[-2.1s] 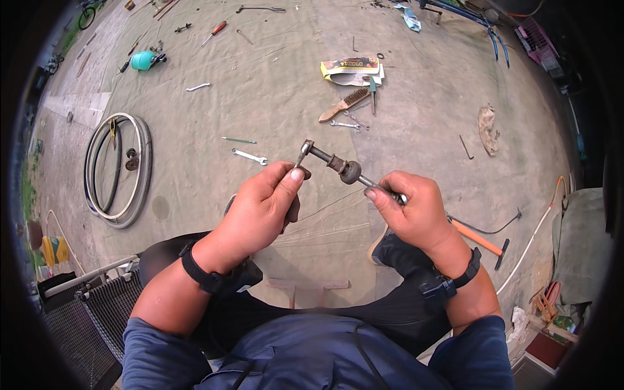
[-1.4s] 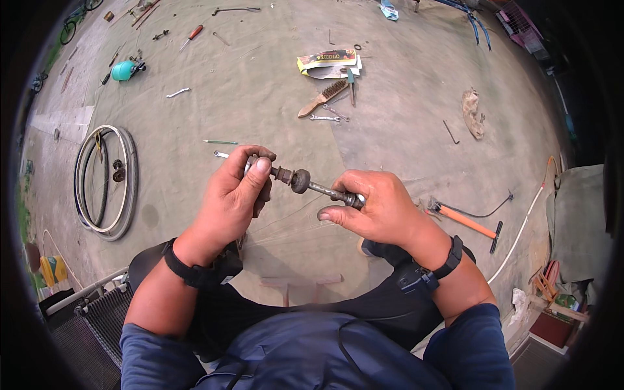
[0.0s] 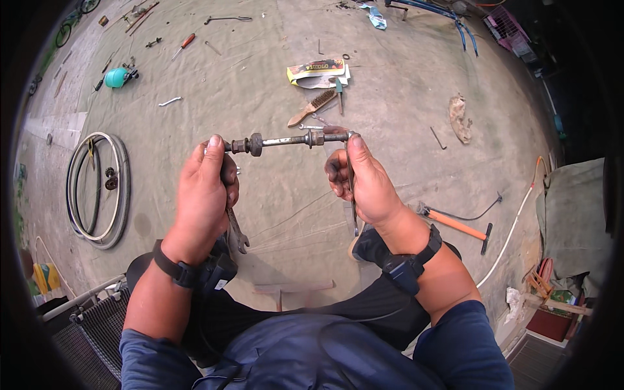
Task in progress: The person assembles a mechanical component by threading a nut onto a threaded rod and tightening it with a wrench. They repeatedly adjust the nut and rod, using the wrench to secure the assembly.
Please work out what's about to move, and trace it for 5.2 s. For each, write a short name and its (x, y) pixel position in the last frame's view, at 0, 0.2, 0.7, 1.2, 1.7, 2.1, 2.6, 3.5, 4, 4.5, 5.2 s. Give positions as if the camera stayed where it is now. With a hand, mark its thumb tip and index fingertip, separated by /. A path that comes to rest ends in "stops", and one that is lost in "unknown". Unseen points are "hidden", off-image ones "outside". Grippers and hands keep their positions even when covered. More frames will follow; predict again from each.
threaded steel axle with nuts and cones: (278, 141) (282, 144) (297, 150) (301, 150) (302, 158) (321, 153) (340, 157) (332, 191) (300, 159) (337, 159) (338, 202)
dark open-ended wrench: (231, 213) (236, 214) (250, 220) (251, 220) (234, 182) (243, 184) (258, 217) (263, 231) (227, 171) (254, 221) (267, 240)
silver combination wrench: (351, 187) (349, 185) (344, 180) (344, 184) (339, 200) (362, 184) (388, 154) (371, 184) (336, 202) (389, 159) (386, 175)
left hand: (216, 135)/(227, 152) (222, 137)/(231, 155) (239, 146)/(246, 165) (242, 144)/(252, 159) (258, 161)/(240, 146) (271, 179)/(250, 151) (253, 144)/(283, 178) (275, 163)/(294, 196) (234, 158)/(235, 144) (249, 147)/(278, 179) (278, 171)/(300, 210)
right hand: (356, 132)/(326, 136) (353, 134)/(325, 127) (342, 141)/(316, 132) (359, 128)/(320, 142) (352, 129)/(328, 156) (383, 117)/(356, 141) (401, 129)/(373, 146) (350, 193)/(356, 183) (356, 136)/(333, 161) (398, 132)/(371, 151) (359, 206)/(366, 194)

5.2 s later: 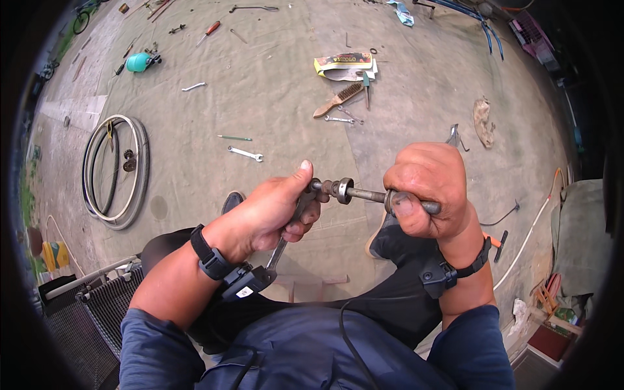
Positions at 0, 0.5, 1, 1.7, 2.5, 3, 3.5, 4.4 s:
threaded steel axle with nuts and cones: (367, 195) (357, 194) (340, 145) (358, 204) (340, 158) (336, 144) (365, 157) (377, 124)
dark open-ended wrench: (290, 229) (289, 231) (305, 244) (326, 261) (293, 163) (268, 157) (280, 206) hidden
silver combination wrench: (419, 171) (412, 175) (378, 185) (392, 189) (395, 161) (372, 184) (413, 162) (407, 163)
left hand: (306, 160)/(326, 200) (303, 159)/(321, 198) (268, 133)/(283, 145) (322, 260)/(310, 247) (305, 170)/(306, 167) (274, 157)/(282, 145) (281, 132)/(312, 173) (251, 137)/(269, 150)
right hand: (390, 200)/(398, 189) (382, 203)/(388, 193) (407, 125)/(383, 149) (360, 155)/(376, 181) (356, 150)/(366, 158) (392, 116)/(377, 146) (419, 142)/(403, 149) (438, 102)/(414, 127)

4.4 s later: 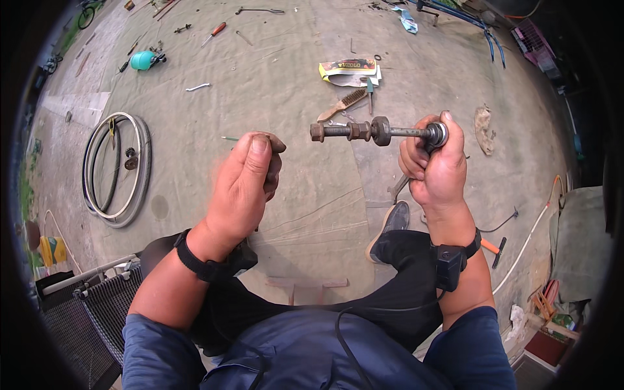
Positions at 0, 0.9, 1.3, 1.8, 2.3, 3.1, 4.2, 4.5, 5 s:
threaded steel axle with nuts and cones: (386, 131) (376, 177) (374, 167) (391, 142) (381, 160) (365, 153) (381, 175) (377, 176) (373, 151)
dark open-ended wrench: hidden (293, 224) (298, 219) (276, 157) (294, 215) (289, 210) (293, 224) (292, 225) (277, 176)
silver combination wrench: (413, 170) (420, 187) (426, 173) (404, 181) (439, 181) (401, 184) (430, 186) (426, 182) (398, 183)
left hand: (264, 140)/(280, 153) (296, 148)/(322, 185) (293, 146)/(320, 178) (294, 163)/(285, 156) (289, 144)/(326, 183) (298, 159)/(310, 170) (290, 147)/(328, 183) (293, 151)/(322, 183) (310, 194)/(292, 163)
right hand: (445, 111)/(421, 135) (421, 174)/(412, 177) (438, 146)/(413, 164) (442, 116)/(423, 148) (468, 145)/(426, 156) (427, 127)/(402, 157) (439, 172)/(420, 171) (436, 160)/(413, 167) (420, 113)/(405, 147)

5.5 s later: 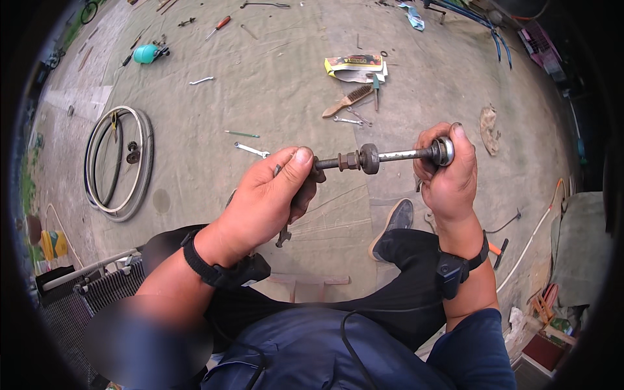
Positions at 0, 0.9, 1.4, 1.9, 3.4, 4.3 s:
threaded steel axle with nuts and cones: (381, 157) (381, 159) (390, 138) (398, 132) (396, 142) (395, 150)
dark open-ended wrench: (282, 208) (284, 211) (277, 197) (297, 199) (316, 219) (313, 217)
silver combination wrench: (432, 172) (431, 171) (429, 167) (438, 165) (442, 154) (443, 160)
left hand: (305, 149)/(317, 179) (306, 151)/(309, 184) (277, 138)/(287, 154) (307, 165)/(316, 167) (320, 160)/(337, 185) (319, 162)/(338, 182)
right hand: (455, 121)/(425, 144) (454, 121)/(425, 146) (453, 111)/(427, 133) (463, 112)/(435, 134) (457, 115)/(428, 140) (456, 123)/(426, 146)

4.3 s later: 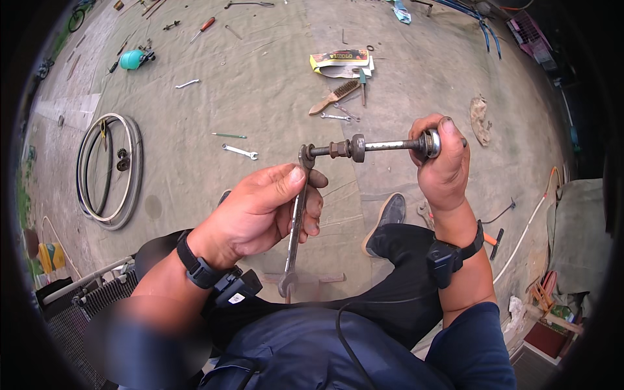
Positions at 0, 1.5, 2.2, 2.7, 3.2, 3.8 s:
threaded steel axle with nuts and cones: (379, 146) (376, 142) (350, 151) (377, 136) (380, 157) (353, 139)
dark open-ended wrench: (297, 219) (302, 222) (279, 167) (298, 223) (294, 224) (264, 154)
silver combination wrench: (430, 154) (426, 150) (387, 188) (422, 161) (435, 160) (395, 174)
left hand: (299, 163)/(321, 181) (298, 169)/(323, 190) (282, 176)/(282, 161) (305, 181)/(322, 199) (297, 167)/(322, 195) (267, 160)/(266, 147)
right hand: (442, 115)/(412, 140) (439, 111)/(411, 141) (400, 114)/(388, 147) (448, 107)/(418, 129) (444, 131)/(413, 148) (413, 106)/(391, 135)

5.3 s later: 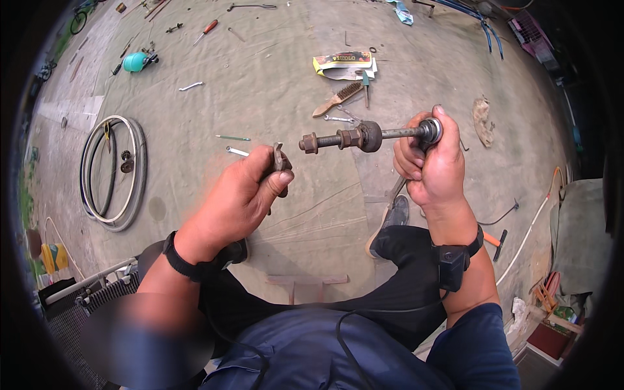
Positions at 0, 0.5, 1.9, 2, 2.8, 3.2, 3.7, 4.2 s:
threaded steel axle with nuts and cones: (376, 135) (384, 151) (383, 155) (383, 157) (348, 158) (379, 144) (380, 173) (360, 164)
dark open-ended wrench: (277, 168) (296, 226) (293, 228) (293, 227) (287, 166) (298, 223) (290, 228) (296, 179)
silver combination wrench: (409, 172) (441, 158) (438, 160) (438, 162) (372, 211) (427, 162) (432, 182) (376, 208)
left hand: (288, 179)/(284, 175) (302, 174)/(326, 201) (301, 171)/(324, 201) (299, 170)/(324, 201) (296, 176)/(291, 161) (308, 179)/(322, 201) (307, 175)/(326, 204) (307, 189)/(297, 170)
right hand: (436, 105)/(413, 131) (455, 127)/(422, 146) (448, 134)/(419, 150) (447, 138)/(419, 152) (399, 133)/(388, 166) (456, 119)/(422, 144) (438, 172)/(421, 169) (410, 131)/(393, 165)

